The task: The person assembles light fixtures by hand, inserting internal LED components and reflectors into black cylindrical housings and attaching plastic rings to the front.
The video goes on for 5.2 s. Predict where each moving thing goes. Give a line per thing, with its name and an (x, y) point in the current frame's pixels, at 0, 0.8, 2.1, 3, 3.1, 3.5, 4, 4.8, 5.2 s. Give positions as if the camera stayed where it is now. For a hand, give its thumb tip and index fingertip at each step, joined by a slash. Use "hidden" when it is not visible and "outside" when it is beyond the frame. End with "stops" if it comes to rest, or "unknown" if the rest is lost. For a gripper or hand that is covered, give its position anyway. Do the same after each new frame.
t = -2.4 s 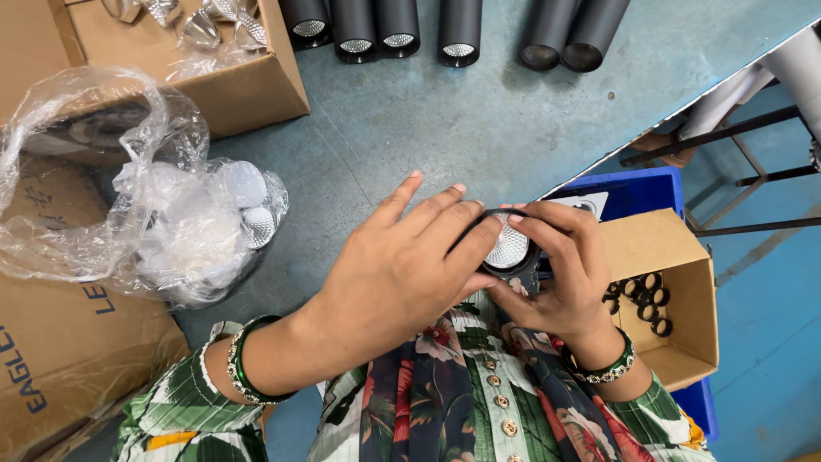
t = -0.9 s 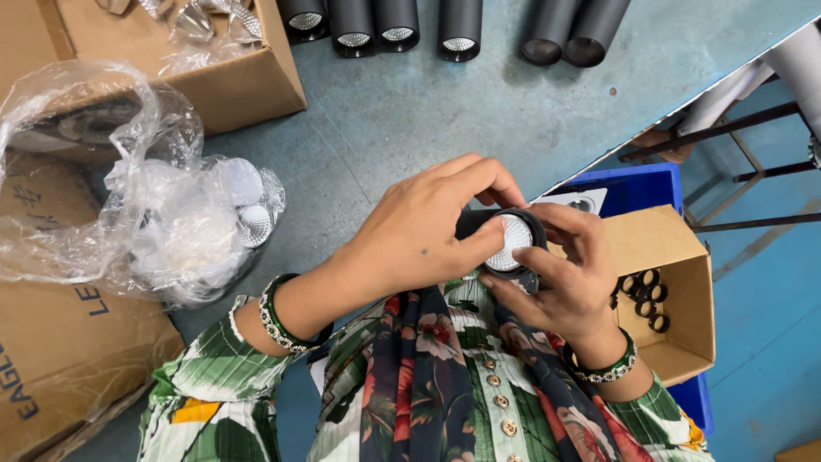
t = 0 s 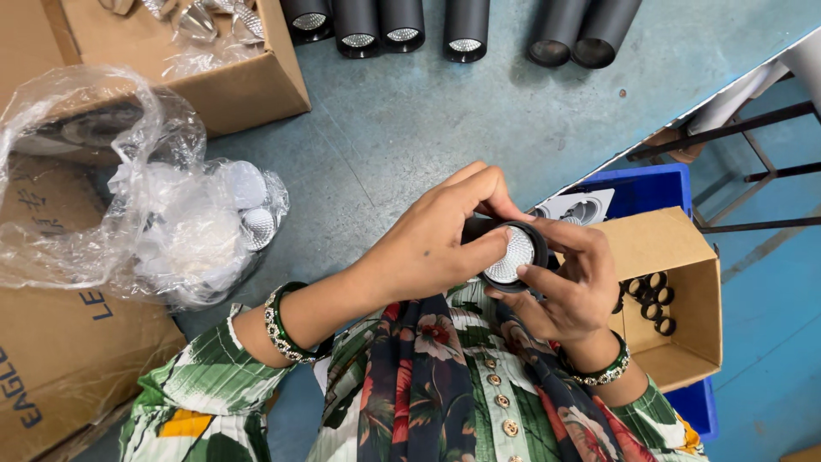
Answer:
black cylindrical light housing with reflector: (504, 252) (499, 253) (502, 251) (499, 255) (496, 252) (493, 265) (470, 258) (391, 204) (415, 182)
left hand: (505, 234)/(509, 217) (494, 240)/(511, 219) (507, 234)/(517, 220) (500, 235)/(514, 223) (502, 236)/(513, 224) (491, 247)/(504, 234) (474, 275)/(467, 219) (417, 226)/(388, 174) (451, 211)/(390, 146)
right hand: (491, 285)/(524, 264) (477, 295)/(529, 255) (480, 286)/(534, 260) (475, 291)/(515, 270) (476, 291)/(524, 263) (478, 297)/(508, 273) (459, 301)/(479, 277) (612, 354)/(620, 354) (567, 290)/(590, 283)

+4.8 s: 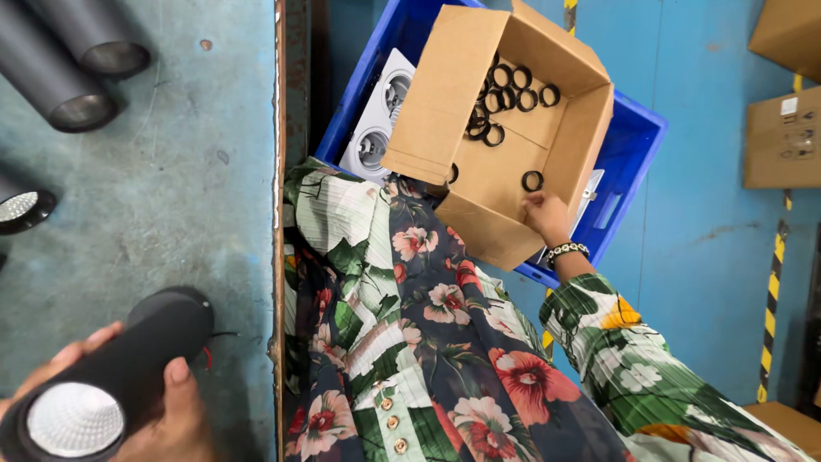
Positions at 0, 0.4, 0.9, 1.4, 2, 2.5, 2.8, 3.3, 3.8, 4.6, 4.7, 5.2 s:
black cylindrical light housing with reflector: (113, 382) (75, 373) (119, 355) (125, 335) (130, 341) (119, 363) (108, 369) (128, 359) (136, 350) stops
black plastic ring: (452, 173) (455, 174) (490, 173) (279, 212) (163, 280) (91, 379) (70, 400) (88, 401) (79, 404) (87, 401) (78, 410) (95, 387)
left hand: (176, 358)/(72, 365) (162, 342)/outside (195, 341)/(41, 346) (190, 340)/(72, 321) (195, 342)/(56, 333) (193, 351)/(53, 352) (185, 355)/(41, 359) (204, 349)/(53, 356) (208, 338)/(60, 345) stops
right hand: (518, 197)/(525, 190) (442, 182)/(454, 158) (476, 163)/(479, 163) (316, 262)/(239, 173) (155, 334)/(55, 256) (101, 448)/outside outside outside (125, 453)/outside (131, 443)/outside (131, 447)/outside (135, 423)/outside

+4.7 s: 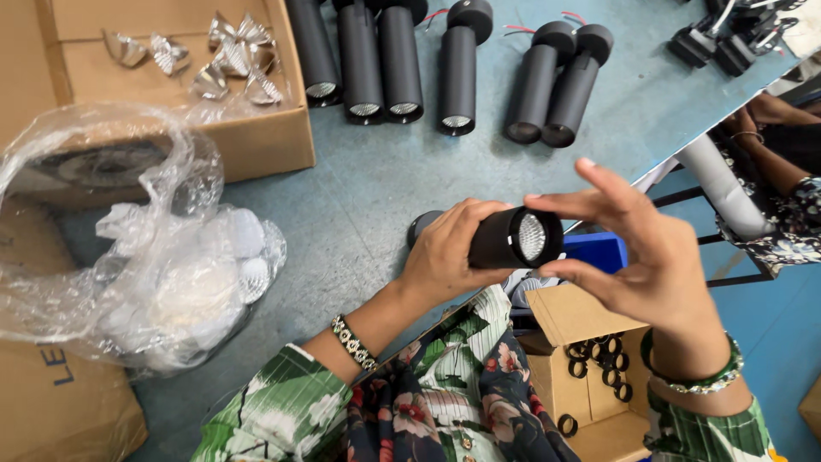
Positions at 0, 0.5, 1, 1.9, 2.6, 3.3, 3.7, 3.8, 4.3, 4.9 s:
black cylindrical light housing with reflector: (500, 239) (501, 239) (499, 244) (477, 250) (476, 224) (478, 226) (485, 224) (482, 227) (489, 232) (491, 252)
black plastic ring: (535, 236) (535, 235) (535, 236) (488, 246) (488, 215) (508, 199) (518, 196) (517, 199) (518, 208) (499, 248)
left hand: (514, 269)/(502, 206) (517, 267)/(503, 207) (512, 269)/(502, 209) (452, 295)/(486, 229) (505, 249)/(484, 181) (472, 182)/(477, 188) (479, 177)/(483, 188) unknown
right hand: (541, 271)/(578, 156) (544, 264)/(576, 146) (546, 266)/(562, 165) (475, 291)/(504, 210) (469, 265)/(533, 195) (477, 247)/(540, 182) (486, 241)/(535, 178) (485, 240)/(537, 180) (482, 251)/(527, 187) (472, 290)/(516, 229)

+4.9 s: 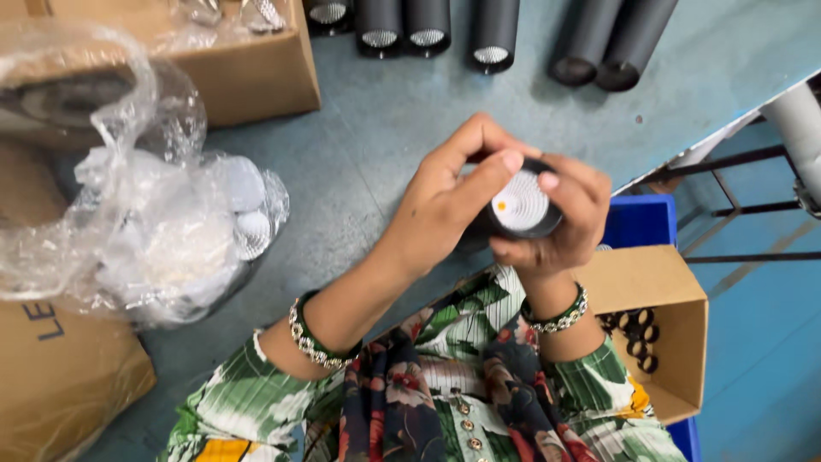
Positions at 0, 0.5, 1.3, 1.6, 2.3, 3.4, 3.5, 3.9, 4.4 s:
black cylindrical light housing with reflector: (516, 203) (504, 189) (478, 197) (512, 196) (524, 195) (506, 194) (501, 194) (489, 200) (493, 192)
black plastic ring: (526, 199) (516, 179) (472, 188) (515, 188) (536, 183) (507, 183) (489, 181) (480, 192) (490, 187)
left hand: (512, 162)/(525, 167) (542, 189)/(525, 126) (483, 152)/(512, 146) (505, 150)/(526, 151) (533, 151)/(544, 140) (529, 212)/(539, 137) (527, 217)/(534, 133) (530, 219)/(553, 172) (532, 211)/(550, 185)
right hand: (488, 245)/(549, 178) (462, 225)/(528, 155) (442, 241)/(496, 154) (490, 235)/(547, 189) (507, 227)/(556, 194) (485, 220)/(553, 164) (466, 221)/(520, 153) (438, 231)/(461, 149) (424, 228)/(461, 162)

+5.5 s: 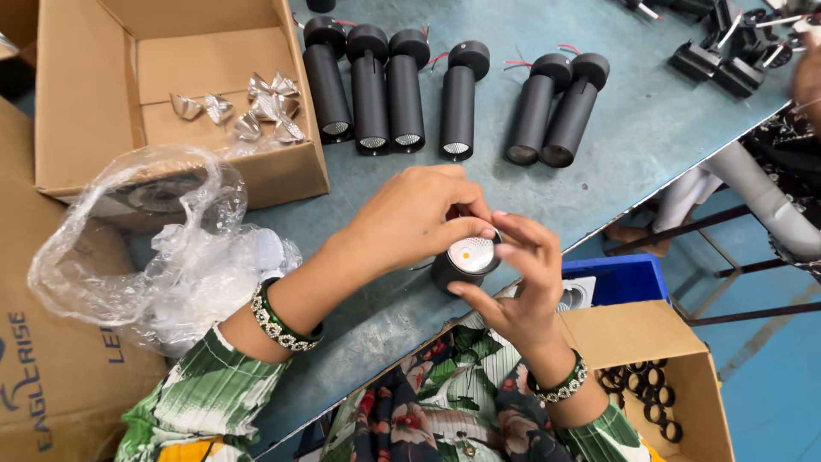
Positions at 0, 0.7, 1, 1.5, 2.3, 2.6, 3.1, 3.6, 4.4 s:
black cylindrical light housing with reflector: (464, 259) (468, 255) (474, 259) (474, 257) (475, 257) (491, 260) (486, 267) (488, 267) (494, 239)
black plastic ring: (473, 249) (480, 250) (481, 256) (485, 253) (488, 252) (500, 255) (499, 259) (503, 255) (508, 237)
left hand: (488, 229)/(480, 219) (470, 223)/(481, 221) (461, 238)/(476, 230) (467, 233)/(477, 235) (494, 275)/(478, 222) (484, 244)/(488, 225) (496, 236)/(481, 232) (493, 263)/(504, 224) (493, 219)/(490, 208)
right hand: (449, 283)/(502, 238) (459, 288)/(496, 251) (472, 295)/(501, 254) (478, 287)/(500, 259) (441, 288)/(451, 258) (474, 295)/(517, 237) (488, 289)/(510, 275) (501, 284)/(535, 248) (500, 272)/(526, 238)

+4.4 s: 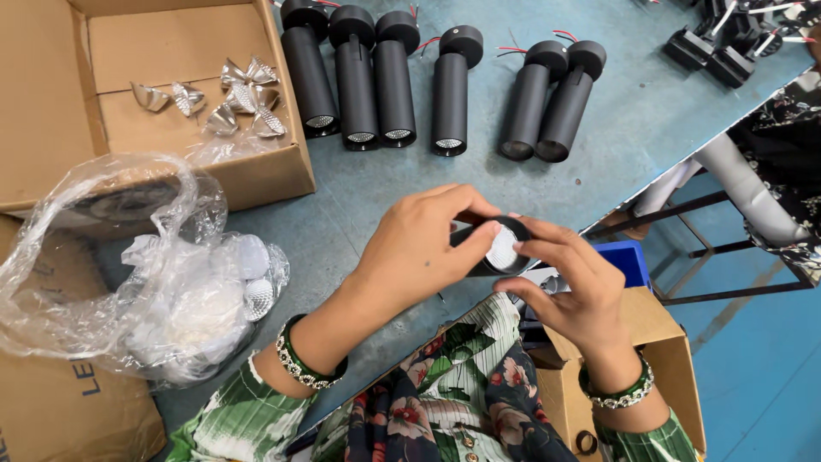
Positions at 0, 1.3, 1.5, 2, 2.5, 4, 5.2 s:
black cylindrical light housing with reflector: (493, 248) (472, 233) (474, 233) (470, 233) (478, 237) (481, 239) (462, 245)
black plastic ring: (507, 245) (487, 228) stops
left hand: (493, 229)/(488, 216) (508, 257)/(485, 198) (509, 257)/(486, 197) (502, 256)/(484, 198) (513, 256)/(491, 197) (516, 261)/(506, 203) (467, 201)/(478, 201)
right hand: (499, 280)/(525, 246) (472, 262)/(506, 206) (471, 263)/(506, 206) (467, 264)/(503, 206) (473, 263)/(505, 208) (474, 261)/(519, 214) (458, 270)/(508, 202)

